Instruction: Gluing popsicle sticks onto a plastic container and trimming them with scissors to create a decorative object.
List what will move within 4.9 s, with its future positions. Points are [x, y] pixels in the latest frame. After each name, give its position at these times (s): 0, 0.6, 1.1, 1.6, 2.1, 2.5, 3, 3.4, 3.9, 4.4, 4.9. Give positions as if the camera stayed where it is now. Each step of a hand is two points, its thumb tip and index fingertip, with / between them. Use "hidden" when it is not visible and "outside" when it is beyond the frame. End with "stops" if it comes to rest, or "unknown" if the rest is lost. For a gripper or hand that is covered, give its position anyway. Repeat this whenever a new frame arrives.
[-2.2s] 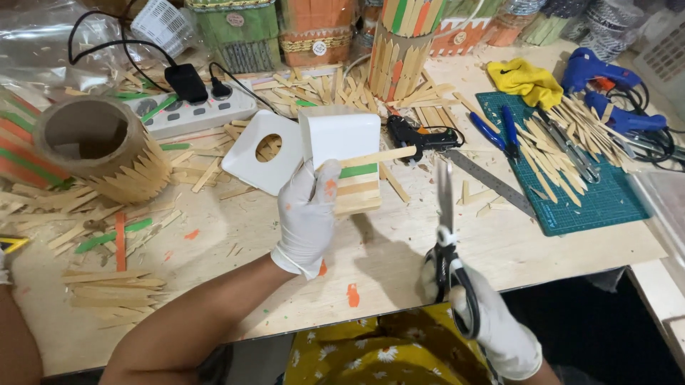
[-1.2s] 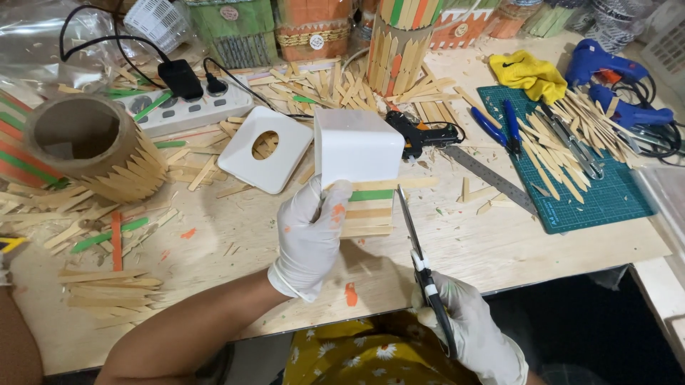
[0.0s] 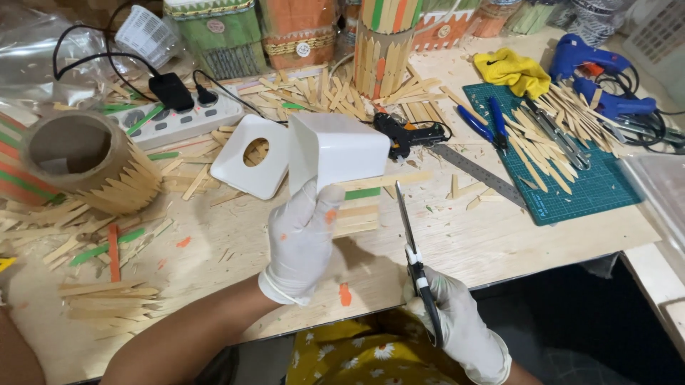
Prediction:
white plastic container with glued sticks: [340, 169] [317, 189] stops
black and white scissors: [413, 259] [469, 263] [456, 256] [444, 254] [443, 255] [448, 251] [442, 244] [439, 239] [443, 234] [442, 237] [448, 248]
plain wooden popsicle stick: [385, 181] [410, 181] [431, 176] [422, 175] [424, 180] [418, 203] [419, 204] [418, 201] [420, 206] [419, 208] [424, 214]
left hand: [334, 193]/[338, 168] [338, 230]/[344, 182] [414, 185]/[410, 200] [412, 182]/[410, 204] [415, 188]/[414, 207] [426, 208]/[423, 230] [428, 208]/[424, 235] [424, 204]/[425, 230] [424, 212]/[425, 228] [428, 213]/[431, 224] [428, 223]/[432, 230]
right hand: [411, 302]/[416, 307] [448, 302]/[448, 303] [446, 294]/[458, 296] [445, 296]/[439, 298] [450, 303]/[434, 297] [451, 305]/[437, 299] [446, 298]/[421, 285] [443, 290]/[422, 276] [444, 282]/[423, 272] [444, 287]/[423, 273] [442, 290]/[427, 281]

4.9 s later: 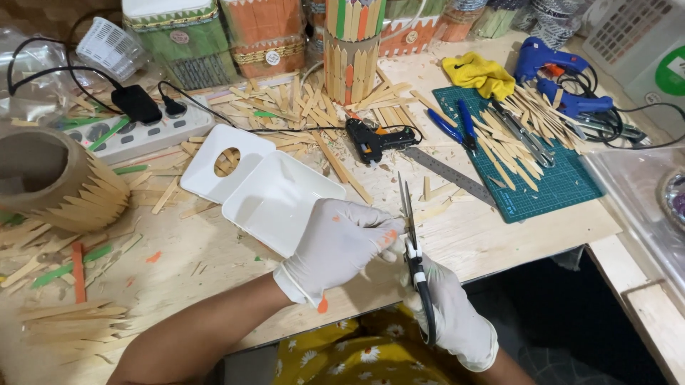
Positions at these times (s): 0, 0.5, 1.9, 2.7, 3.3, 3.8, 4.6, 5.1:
black and white scissors: [413, 252] [417, 259] [495, 169] stops
black hot glue gun: [377, 139] [377, 139] [377, 139] [370, 135] [413, 82] [411, 107] [390, 138] [389, 137]
plain wooden popsicle stick: [394, 219] [398, 229] [306, 131] [334, 127] [332, 130] [330, 133] [329, 148] [330, 150]
left hand: [398, 228]/[402, 234] [401, 236]/[405, 246] [291, 147]/[311, 125] [325, 142]/[313, 113] [306, 135]/[316, 131] [299, 159]/[314, 149] [308, 167]/[313, 157] [307, 173]/[319, 165]
right hand: [414, 294]/[403, 284] [414, 298]/[408, 295] [409, 144]/[406, 116] [391, 159]/[380, 130] [413, 120]/[401, 102] [408, 140]/[407, 161] [400, 166]/[398, 172] [396, 168]/[393, 170]

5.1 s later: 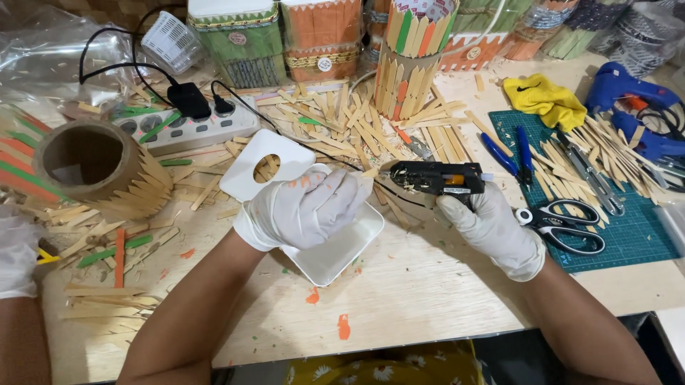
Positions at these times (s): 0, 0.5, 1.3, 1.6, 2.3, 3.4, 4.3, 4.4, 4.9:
white plastic container with glued sticks: [337, 244] [337, 244] [337, 244] [337, 244] [337, 244] [371, 185] stops
black hot glue gun: [437, 179] [430, 181] [418, 162] [422, 156] stops
plain wooden popsicle stick: [368, 175] [369, 168] [374, 169] [378, 181] [386, 201] [389, 195] [386, 202] stops
left hand: [342, 196]/[355, 189] [333, 185]/[351, 185] [347, 178]/[347, 160] [354, 190]/[355, 172] [372, 214]/[370, 188] [397, 209]/[394, 193] [372, 203]/[371, 212] stops
right hand: [435, 199]/[432, 200] [432, 203]/[436, 187] [432, 179]/[434, 142] [421, 176]/[428, 164] [405, 209]/[404, 203] [406, 208]/[410, 200] [399, 214]/[402, 202] [399, 215]/[402, 200] [405, 209]/[407, 196]

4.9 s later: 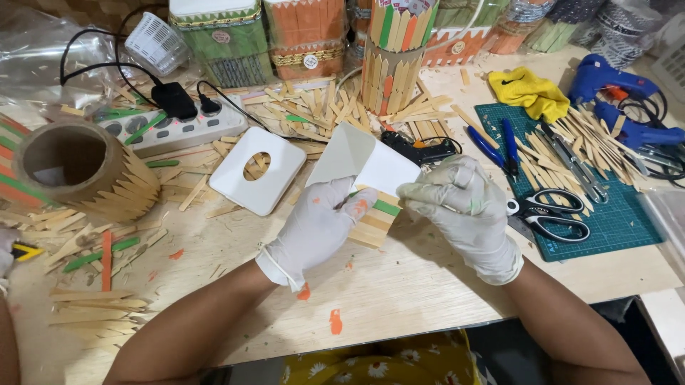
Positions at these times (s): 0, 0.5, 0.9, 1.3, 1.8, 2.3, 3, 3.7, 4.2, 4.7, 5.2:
white plastic container with glued sticks: [364, 180] [365, 179] [365, 178] [365, 176] [368, 176] [320, 199] [326, 188] stops
plain wooden popsicle stick: [381, 196] [381, 198] [376, 189] [376, 180] [376, 177] hidden hidden hidden hidden hidden hidden
left hand: [369, 194]/[367, 205] [366, 191]/[364, 210] [385, 193]/[385, 197] [379, 191]/[377, 173] [362, 194]/[368, 185] [354, 257]/[349, 244] [273, 189]/[271, 167] [222, 190]/[238, 163] [271, 185]/[277, 177] [266, 187]/[270, 174] [244, 180]/[254, 162]
right hand: [401, 201]/[402, 188] [397, 204]/[397, 198] [400, 196]/[398, 190] [403, 191]/[417, 170] [415, 182]/[407, 185] [404, 183]/[410, 184] [388, 223]/[382, 193] [405, 196]/[404, 188] [402, 203]/[407, 199] [400, 207]/[412, 201] [407, 211]/[415, 209]

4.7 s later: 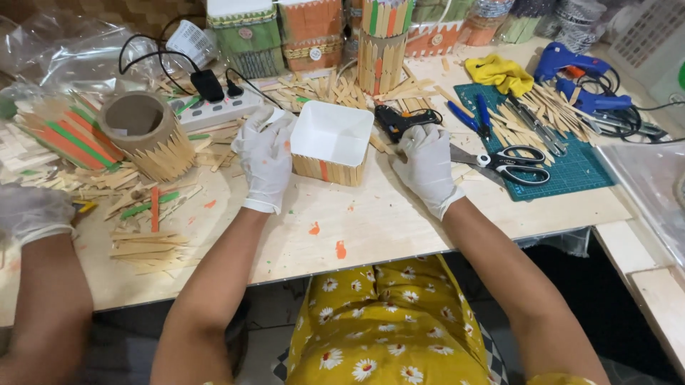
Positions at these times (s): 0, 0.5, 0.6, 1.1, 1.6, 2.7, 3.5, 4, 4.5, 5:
black and white scissors: [497, 163] [497, 163] [497, 163] [497, 163] [497, 163] [512, 149] [428, 184] [430, 188] [429, 187] [432, 193]
plain wooden popsicle stick: hidden hidden hidden [392, 141] [388, 168] [402, 176] [402, 178] [405, 180] [403, 182] [404, 188]
left hand: [286, 130]/[288, 120] [269, 127]/[276, 112] [269, 127]/[276, 113] [299, 143]/[306, 128] [405, 172]/[391, 181] [408, 174]/[402, 183] [410, 177]/[404, 174] [409, 183]/[407, 168] [408, 181]/[409, 169] [409, 186]/[412, 182]
right hand: [393, 161]/[402, 154] [398, 162]/[405, 158] [402, 160]/[409, 156] [402, 157]/[404, 159] [397, 194]/[400, 191] [523, 169]/[513, 151] [428, 213]/[415, 211] [426, 213]/[419, 213] [428, 207]/[423, 214] [420, 214]/[429, 221]

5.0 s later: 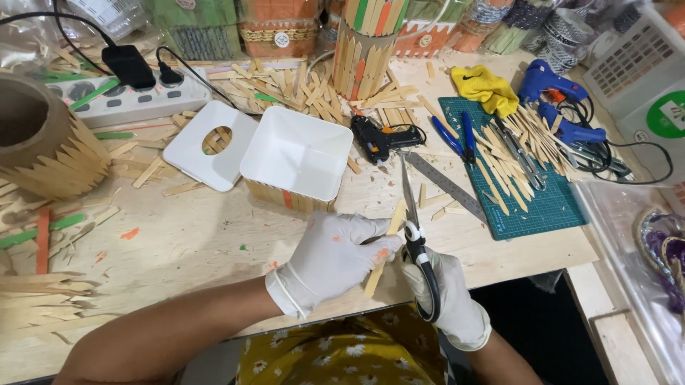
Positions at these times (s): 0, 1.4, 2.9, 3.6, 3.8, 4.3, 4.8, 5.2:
black and white scissors: [413, 235] [409, 247] [447, 232] [460, 239] [461, 239] [469, 223] [468, 209] [540, 223]
plain wooden popsicle stick: [386, 244] [388, 242] [386, 232] [395, 242] [395, 242] [397, 233] [404, 235] [441, 207]
left hand: [394, 244]/[396, 235] [397, 243]/[395, 227] [384, 226]/[385, 210] [357, 179]/[362, 172] [360, 183]/[376, 188] [380, 203]/[388, 198] [384, 218]/[401, 218] [368, 182]/[332, 183]
right hand: [401, 270]/[409, 274] [404, 297]/[387, 277] [386, 268]/[407, 257] [404, 273]/[432, 282] [404, 275]/[431, 284] [423, 256]/[416, 258] [430, 244]/[441, 234] [467, 232]/[484, 237]

